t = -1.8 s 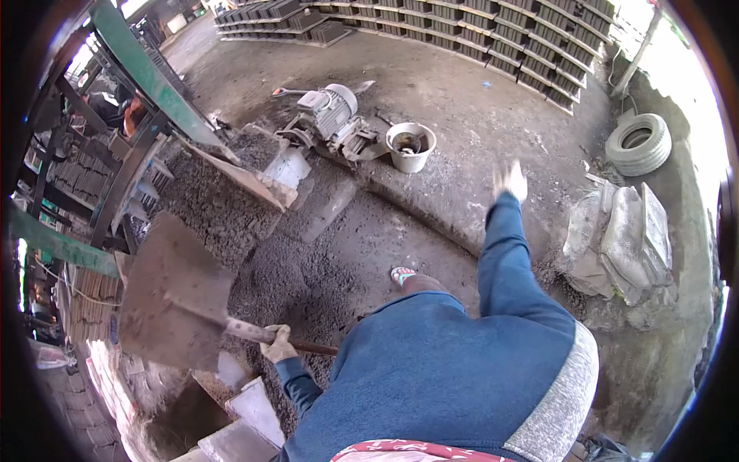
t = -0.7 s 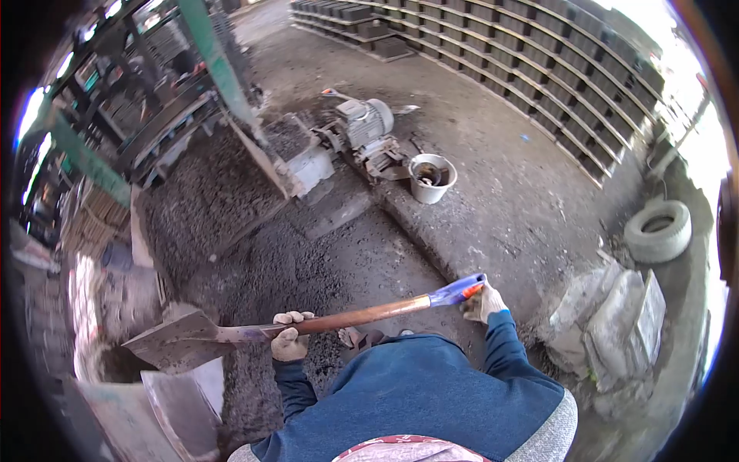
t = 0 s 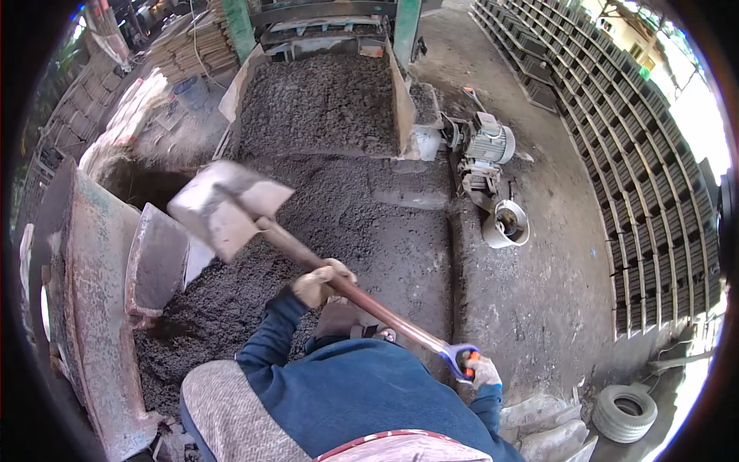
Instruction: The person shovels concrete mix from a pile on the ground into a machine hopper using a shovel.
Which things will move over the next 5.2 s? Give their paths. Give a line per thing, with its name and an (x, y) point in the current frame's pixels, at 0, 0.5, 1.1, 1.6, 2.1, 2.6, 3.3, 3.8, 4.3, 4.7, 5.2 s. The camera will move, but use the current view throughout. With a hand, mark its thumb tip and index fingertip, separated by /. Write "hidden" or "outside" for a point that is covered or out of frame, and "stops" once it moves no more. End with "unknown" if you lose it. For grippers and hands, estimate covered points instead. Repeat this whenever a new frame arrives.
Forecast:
shovel with wooden shaft and blue D-grip: (323, 271) (379, 214) (383, 224) (386, 229) (382, 213) (361, 144) (387, 199) (395, 245) (365, 156) (406, 163) (368, 168)
left hand: (331, 271)/(345, 273) (381, 206)/(399, 228) (378, 200)/(398, 224) (383, 205)/(394, 219) (402, 207)/(405, 214) (369, 127)/(368, 130) (403, 199)/(401, 200) (413, 258)/(417, 255) (370, 115)/(368, 119) (391, 118)/(411, 139) (348, 162)/(422, 183)
right hand: (468, 363)/(466, 359) (484, 408)/(481, 408) (494, 408)/(487, 402) (497, 403)/(491, 394) (511, 407)/(515, 393) (474, 318)/(485, 312) (466, 388)/(469, 383) (464, 449)/(469, 445) (409, 285)/(412, 284) (577, 389)/(591, 377) unknown

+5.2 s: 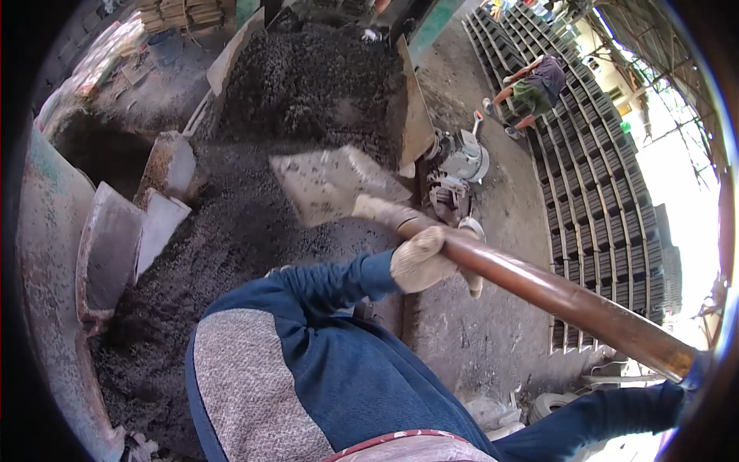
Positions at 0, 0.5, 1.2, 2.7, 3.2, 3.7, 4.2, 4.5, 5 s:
shovel with wooden shaft and blue D-grip: (468, 252) (386, 121) (318, 263) (321, 262) (319, 312) (318, 262) (385, 301) (327, 249) (331, 295)
left hand: (423, 223)/(482, 252) (338, 85)/(362, 100) (344, 264)/(345, 266) (328, 258)/(327, 262) (318, 301)/(322, 306) (344, 251)/(347, 259) (400, 303)/(402, 306) (335, 246)/(335, 249) (341, 295)/(344, 298)

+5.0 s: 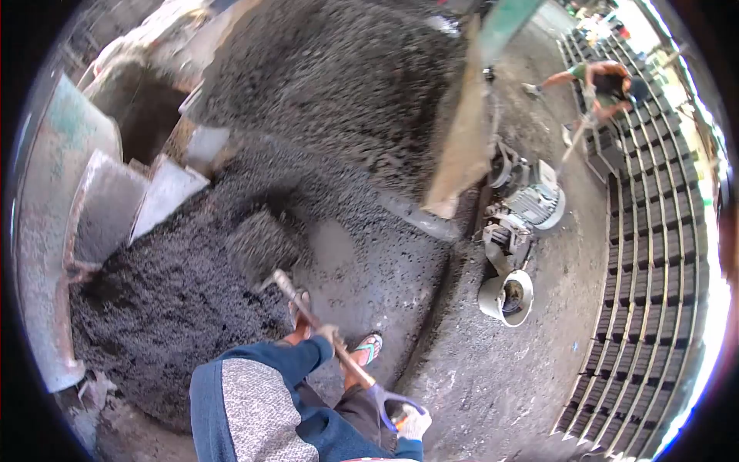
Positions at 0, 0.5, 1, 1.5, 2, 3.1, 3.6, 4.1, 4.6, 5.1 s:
shovel with wooden shaft and blue D-grip: (318, 326) (293, 293) (352, 362) (320, 202) (322, 216) (353, 359) (334, 275) (340, 318) (344, 389) (313, 386)
left hand: (335, 325)/(336, 330) (335, 317)/(335, 324) (349, 319)/(350, 325) (331, 183)/(332, 192) (343, 219)/(342, 226) (359, 363)/(357, 371) (331, 296)/(330, 297) (341, 315)/(337, 317) (355, 380)/(362, 390) (326, 376)/(325, 381)
right hand: (407, 407)/(410, 409) (410, 390)/(411, 390) (481, 440)/(482, 433) (367, 303)/(371, 296) (328, 315)/(341, 310) (378, 449)/(381, 448) (342, 343)/(343, 341) (343, 404)/(346, 406) outside outside

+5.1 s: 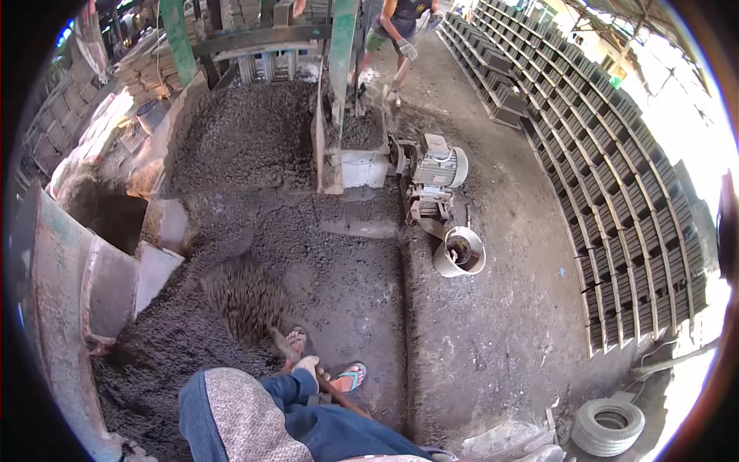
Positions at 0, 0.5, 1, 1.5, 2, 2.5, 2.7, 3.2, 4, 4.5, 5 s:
shovel with wooden shaft and blue D-grip: (309, 370) (300, 199) (267, 288) (347, 338) (345, 291) (333, 302) (321, 338) (316, 359) (246, 271) (287, 268) (323, 340)
left hand: (315, 356)/(317, 361) (309, 154)/(308, 165) (251, 272)/(267, 277) (351, 334)/(351, 341) (349, 294)/(348, 299) (340, 307)/(339, 311) (324, 326)/(330, 334) (301, 333)/(306, 335) (232, 252)/(240, 257) (262, 231)/(285, 234) (336, 341)/(340, 344)
right hand: (432, 456)/(429, 458) (387, 384)/(394, 385) (425, 372)/(425, 369) (411, 405)/(415, 406) (379, 330)/(380, 330) (389, 363)/(392, 362) (423, 404)/(424, 405) (452, 408)/(452, 408) (392, 361)/(406, 354) (380, 395)/(385, 391) (398, 448)/(392, 446)

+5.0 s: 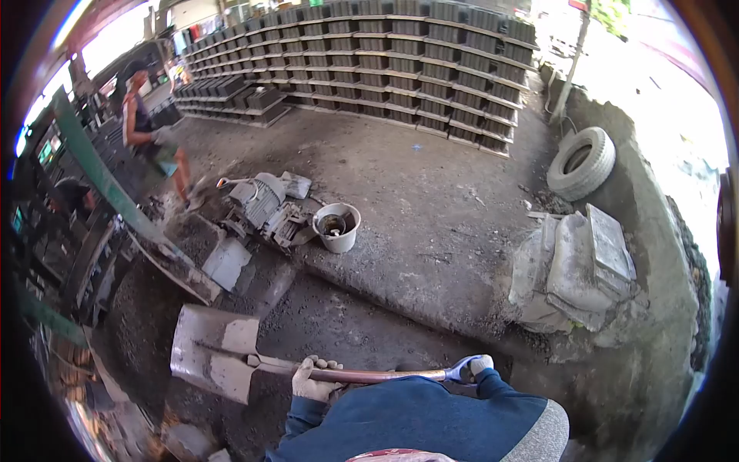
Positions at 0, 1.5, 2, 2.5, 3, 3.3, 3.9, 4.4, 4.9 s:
shovel with wooden shaft and blue D-grip: (318, 373) (213, 350) (171, 327) (194, 339) (255, 357) (250, 358) (207, 345) (169, 339) (172, 361)
left hand: (306, 361)/(312, 360) (198, 337)/(203, 336) (162, 313)/(165, 312) (183, 325)/(185, 322) (241, 345)/(246, 347) (226, 347)/(241, 347) (179, 339)/(205, 332) (141, 316)/(161, 312) (159, 372)/(188, 336)
right hand: (470, 361)/(465, 366) (441, 340)/(435, 358) (310, 344)/(309, 352) (362, 354)/(361, 354) (477, 375)/(473, 371) (461, 382)/(455, 384) (376, 386)/(371, 390) (344, 365)/(339, 359) (98, 111)/(129, 38)

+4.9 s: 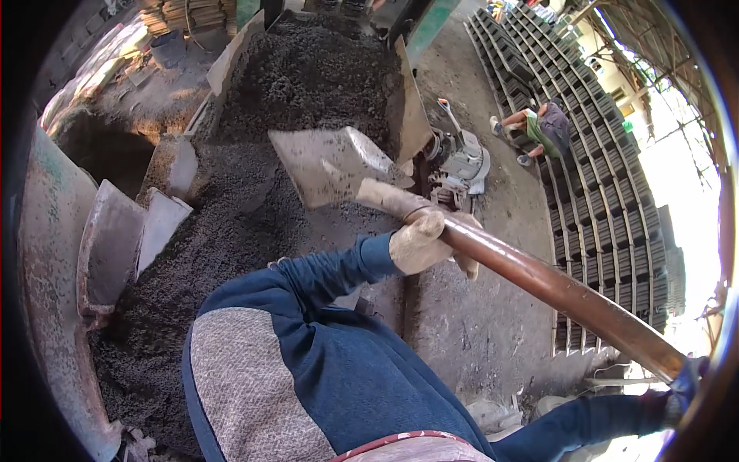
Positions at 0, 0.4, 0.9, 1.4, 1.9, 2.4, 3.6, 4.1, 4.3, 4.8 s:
shovel with wooden shaft and blue D-grip: (468, 240) (396, 98) (360, 168) (353, 311) (373, 350) (351, 267) (343, 309) (366, 364) (365, 326) (371, 343)
left hand: (428, 213)/(482, 240) (318, 78)/(357, 89) (371, 160)/(378, 171) (341, 283)/(342, 289) (375, 355)/(371, 360) (345, 284)/(346, 298) (341, 311)/(340, 313) (373, 364)/(372, 366) (396, 336)/(395, 343) (377, 344)/(377, 348)
right hand: (696, 342)/(700, 344) (633, 158)/(649, 161) (453, 321)/(451, 319) (437, 399)/(432, 401) (410, 416)/(407, 418) (357, 308)/(356, 311) (372, 381)/(372, 383) (422, 440)/(420, 441) (416, 421)/(417, 422) (412, 421)/(412, 421)

